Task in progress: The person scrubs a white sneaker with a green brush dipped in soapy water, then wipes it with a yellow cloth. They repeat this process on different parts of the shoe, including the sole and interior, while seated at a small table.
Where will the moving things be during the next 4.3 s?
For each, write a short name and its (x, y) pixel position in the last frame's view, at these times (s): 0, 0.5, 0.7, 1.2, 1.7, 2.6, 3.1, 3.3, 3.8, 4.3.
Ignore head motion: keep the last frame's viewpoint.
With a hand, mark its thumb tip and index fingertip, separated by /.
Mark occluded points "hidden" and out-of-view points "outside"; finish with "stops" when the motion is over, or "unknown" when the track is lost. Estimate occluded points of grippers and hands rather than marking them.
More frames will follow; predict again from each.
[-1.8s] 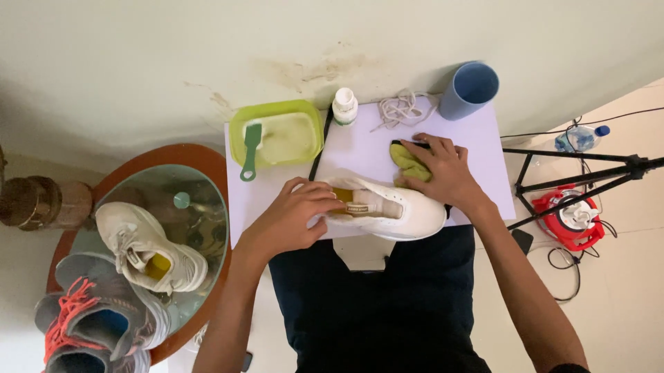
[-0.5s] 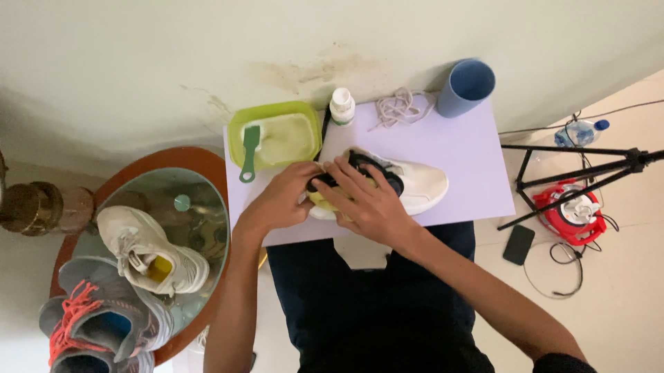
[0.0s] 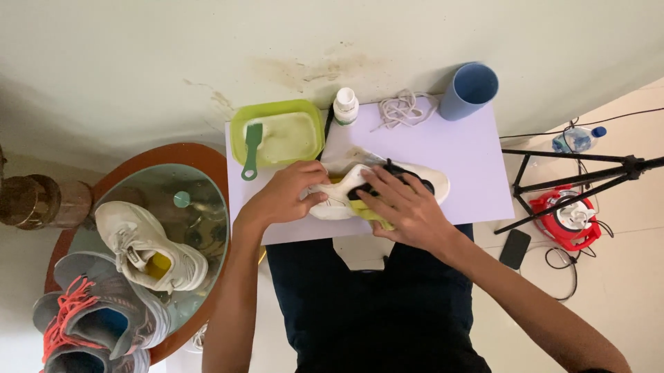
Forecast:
white laceless sneaker: (371, 190) (373, 193) (368, 191) (371, 195) (372, 194) (383, 201) (384, 197) (383, 190) (378, 193) (372, 192)
yellow and black cloth: (382, 197) (418, 190) (371, 187) (402, 193) (360, 199) (430, 156) (433, 158) (447, 150) stops
left hand: (326, 194)/(331, 192) (326, 192)/(328, 193) (327, 191)/(329, 192) (326, 198)/(330, 196) (327, 202)/(332, 201) (355, 231)/(348, 211) (344, 199)/(346, 196) (334, 194)/(334, 194) (332, 197)/(334, 196) (330, 199)/(331, 197)
right hand: (369, 215)/(357, 196) (414, 179)/(413, 163) (362, 188)/(361, 173) (388, 175)/(393, 169) (340, 193)/(336, 177) (417, 159)/(414, 138) (441, 138)/(417, 141) (451, 159)/(407, 139) (414, 180)/(403, 163) (416, 170)/(402, 161)

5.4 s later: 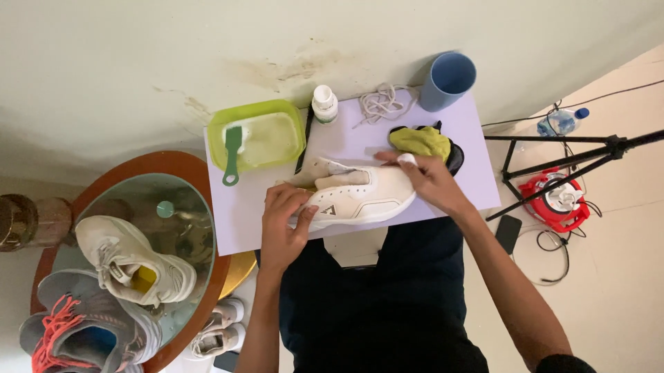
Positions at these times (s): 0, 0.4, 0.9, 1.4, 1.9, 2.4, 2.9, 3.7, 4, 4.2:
white laceless sneaker: (355, 194) (351, 192) (347, 187) (348, 189) (338, 212) (332, 212) (332, 208) (333, 205) (331, 201) (326, 204)
yellow and black cloth: (425, 145) (413, 150) (419, 161) (403, 141) (406, 149) stops
green scrub brush: (232, 153) (232, 153) (232, 153) (232, 153) (232, 153) (233, 144) (230, 131) (270, 167) (357, 219) (386, 214)
left hand: (314, 203)/(315, 204) (307, 203)/(308, 202) (298, 201)/(300, 199) (296, 199)/(299, 197) (304, 200)/(305, 203) (237, 158)/(229, 164) (222, 152)/(216, 146) (254, 188)/(256, 165) (353, 220)/(345, 218) (382, 212)/(368, 211)
right hand: (392, 154)/(386, 178) (415, 184)/(413, 129) (428, 164)/(408, 149) (402, 155)/(410, 116) (332, 202)/(338, 203) (334, 199)/(332, 207) (336, 187)/(334, 194) (336, 183)/(331, 192) (335, 182)/(331, 190) (336, 191)/(325, 194)

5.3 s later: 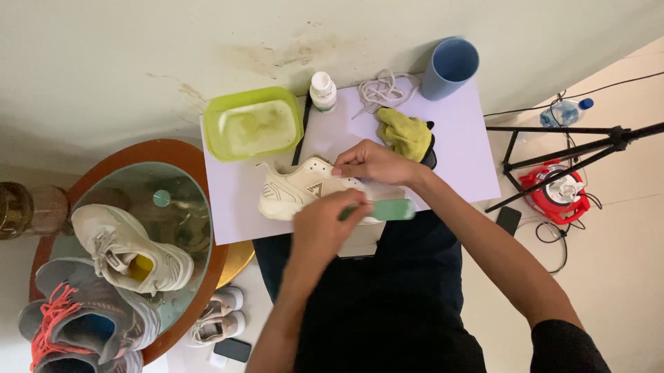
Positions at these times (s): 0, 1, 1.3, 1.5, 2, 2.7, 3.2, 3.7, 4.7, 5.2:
white laceless sneaker: (324, 190) (323, 190) (333, 193) (329, 189) (330, 189) (331, 194) (328, 197) (329, 201) (340, 196) (342, 195)
green scrub brush: (380, 210) (375, 210) (279, 184) (329, 205) (284, 189) (314, 190) (298, 184) (258, 172) (299, 209) (297, 211)
left hand: (372, 208)/(368, 203) (368, 207)/(363, 203) (269, 188)/(263, 189) (321, 203)/(315, 208) (261, 171)/(257, 191) (292, 172)/(285, 193) (276, 170)/(271, 185) (237, 168)/(234, 181) (298, 222)/(293, 222) (299, 227)/(293, 227)
right hand: (337, 171)/(331, 176) (334, 173)/(326, 177) (334, 161)/(331, 174) (333, 160)/(329, 172) (330, 153)/(331, 170) (332, 156)/(331, 173) (329, 156)/(332, 177) (324, 180)/(320, 175) (331, 206)/(334, 212) (315, 211)/(319, 207)

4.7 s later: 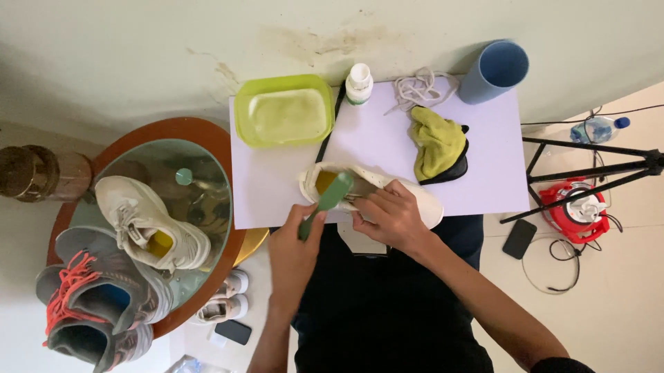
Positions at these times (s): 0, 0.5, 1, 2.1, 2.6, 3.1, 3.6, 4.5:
green scrub brush: (327, 203) (325, 205) (312, 209) (345, 215) (317, 203) (340, 212) (338, 217) (347, 217)
left hand: (324, 216)/(317, 216) (324, 222)/(317, 221) (310, 226)/(302, 226) (329, 207)/(323, 221) (293, 191)/(288, 215) (325, 203)/(315, 215) (319, 208)/(313, 227) (324, 206)/(316, 231)
right hand: (359, 203)/(361, 210) (341, 207)/(346, 203) (344, 208)/(357, 212) (365, 208)/(368, 214) (365, 207)/(365, 206) (367, 207)/(367, 211) stops

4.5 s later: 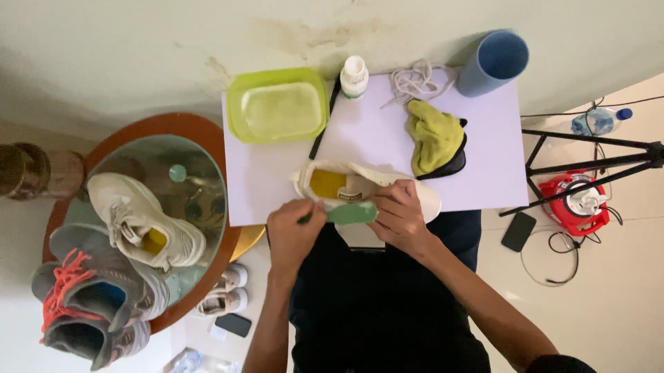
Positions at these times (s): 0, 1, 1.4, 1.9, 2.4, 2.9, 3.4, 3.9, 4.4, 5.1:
green scrub brush: (342, 213) (333, 213) (313, 203) (343, 216) (340, 207) (329, 203) (331, 205) (341, 201) (321, 211) (345, 198)
left hand: (319, 202)/(311, 228) (319, 206)/(310, 218) (293, 198)/(291, 212) (320, 208)/(313, 226) (328, 193)/(316, 211) (310, 196)/(299, 213) (313, 203)/(299, 221) (322, 198)/(313, 218) (297, 203)/(290, 226) (320, 192)/(315, 222)

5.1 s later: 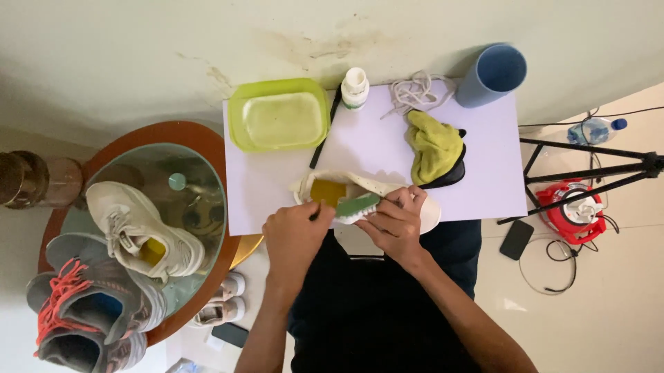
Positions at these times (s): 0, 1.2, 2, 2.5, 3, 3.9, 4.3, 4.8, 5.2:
white laceless sneaker: (365, 197) (367, 203) (369, 203) (372, 199) (376, 198) (378, 198) (375, 203) (376, 199) (385, 181)
yellow and black cloth: (436, 148) (433, 144) (319, 216) (327, 203) (336, 192) (342, 208) (379, 185) (419, 175) (363, 181)
green scrub brush: (348, 208) (260, 125) (259, 132) stops
left hand: (322, 202)/(316, 232) (267, 138)/(249, 123) (304, 176)/(319, 160) (298, 171)/(338, 169) (283, 174)/(332, 163) (289, 178)/(328, 170) (344, 214)/(339, 209) (345, 223)/(343, 211) (350, 198)/(336, 199)
right hand: (351, 213)/(364, 221) (435, 157)/(442, 117) (320, 236)/(323, 211) (331, 203)/(338, 202) (338, 190)/(345, 195) (337, 201)/(342, 193) (373, 170)/(378, 161) (424, 153)/(424, 163) (354, 212)/(360, 189)

